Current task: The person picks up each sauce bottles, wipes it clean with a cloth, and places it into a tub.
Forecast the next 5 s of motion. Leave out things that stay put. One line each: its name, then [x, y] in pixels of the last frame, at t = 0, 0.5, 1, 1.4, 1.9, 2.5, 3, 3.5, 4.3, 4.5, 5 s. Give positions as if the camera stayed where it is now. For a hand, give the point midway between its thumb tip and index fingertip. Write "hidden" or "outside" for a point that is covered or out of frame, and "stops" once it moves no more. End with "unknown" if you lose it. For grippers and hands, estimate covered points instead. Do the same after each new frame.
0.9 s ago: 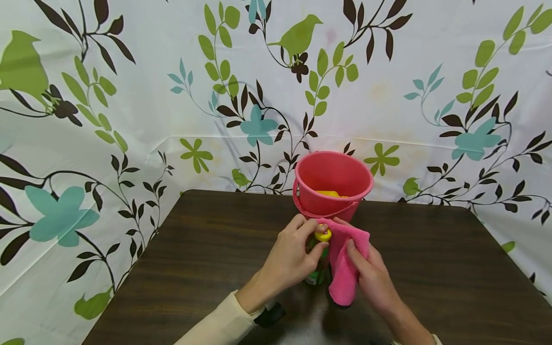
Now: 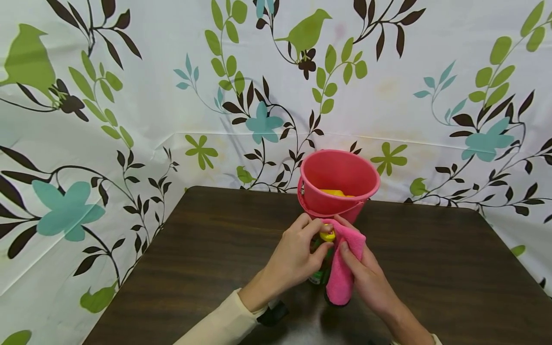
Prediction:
pink cloth with black trim: [343, 258] [341, 258] [334, 258] [332, 266] [334, 274] [336, 279] [337, 278] [342, 265] [353, 237] [355, 237] [357, 241]
right hand: [326, 228] [322, 229] [316, 235] [311, 252] [311, 266] [312, 283] [317, 282] [321, 254] [348, 225] [350, 225] [354, 227]

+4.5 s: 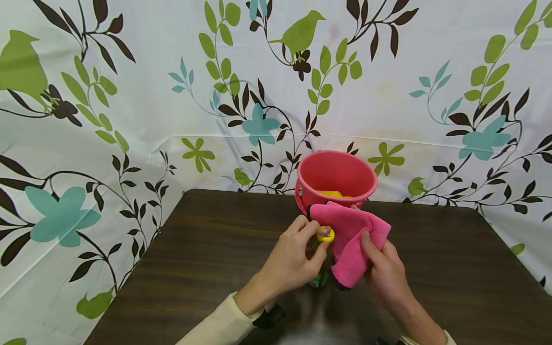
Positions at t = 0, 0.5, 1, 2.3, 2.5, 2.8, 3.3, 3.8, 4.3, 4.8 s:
pink cloth with black trim: [351, 239] [353, 242] [341, 255] [332, 254] [332, 254] [330, 265] [331, 272] [335, 278] stops
right hand: [347, 226] [351, 228] [327, 232] [313, 229] [312, 231] [308, 247] [306, 266] [313, 286] [313, 279] [311, 278]

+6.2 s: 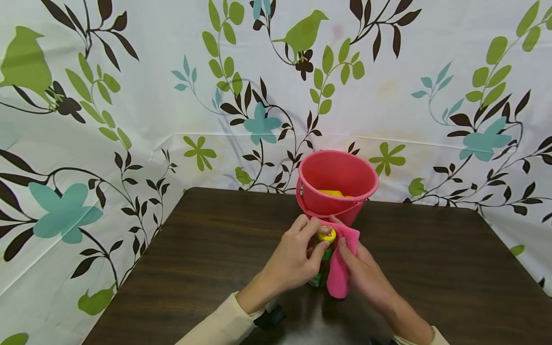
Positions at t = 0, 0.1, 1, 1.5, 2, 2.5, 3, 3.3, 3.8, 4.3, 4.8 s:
pink cloth with black trim: [341, 256] [341, 252] [350, 232] [355, 239] [351, 258] [342, 262] [332, 261] [331, 263] [333, 276] stops
right hand: [322, 228] [323, 225] [349, 206] [351, 213] [339, 230] [323, 235] [318, 235] [316, 242] [313, 267] [317, 289] [318, 284]

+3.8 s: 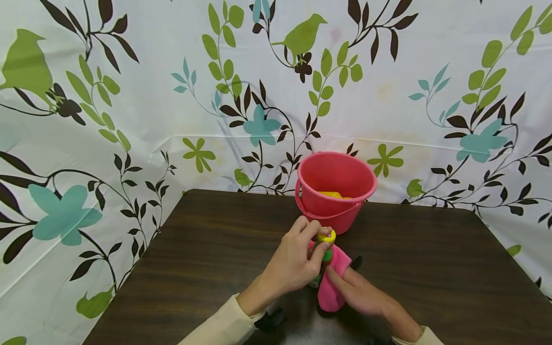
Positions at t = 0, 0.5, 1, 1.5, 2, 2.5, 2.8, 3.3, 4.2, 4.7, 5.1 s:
pink cloth with black trim: [333, 277] [335, 282] [336, 280] [338, 280] [342, 275] [340, 265] [343, 252] [348, 235] [359, 235] [352, 249] [349, 254]
right hand: [312, 268] [316, 290] [318, 285] [314, 276] [318, 265] [321, 239] [327, 228] [344, 215] [360, 212] [342, 225] [331, 230]

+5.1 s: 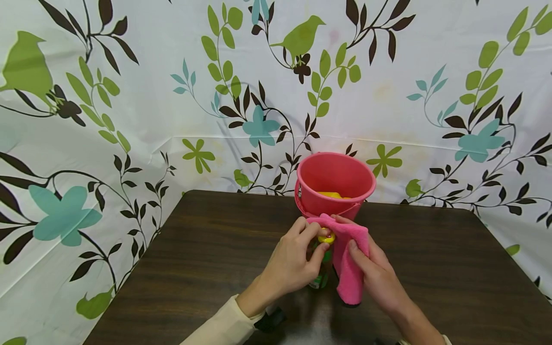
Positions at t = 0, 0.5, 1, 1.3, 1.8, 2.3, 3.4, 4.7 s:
pink cloth with black trim: [348, 254] [337, 255] [331, 265] [332, 272] [334, 280] [336, 277] [341, 267] [345, 237]
right hand: [330, 230] [319, 231] [313, 246] [310, 259] [314, 287] [320, 286] [320, 247] [340, 217]

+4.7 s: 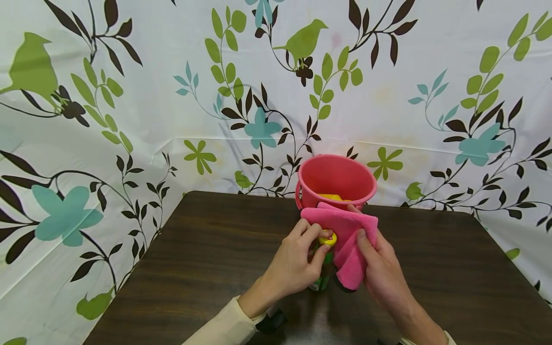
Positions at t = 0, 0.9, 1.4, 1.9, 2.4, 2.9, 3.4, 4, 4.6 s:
pink cloth with black trim: [347, 240] [374, 255] [423, 270] [481, 271] [450, 284] [430, 299] [415, 298] stops
right hand: [342, 219] [376, 226] [429, 242] [491, 243] [457, 257] [440, 252] [401, 263] [379, 281] [378, 283]

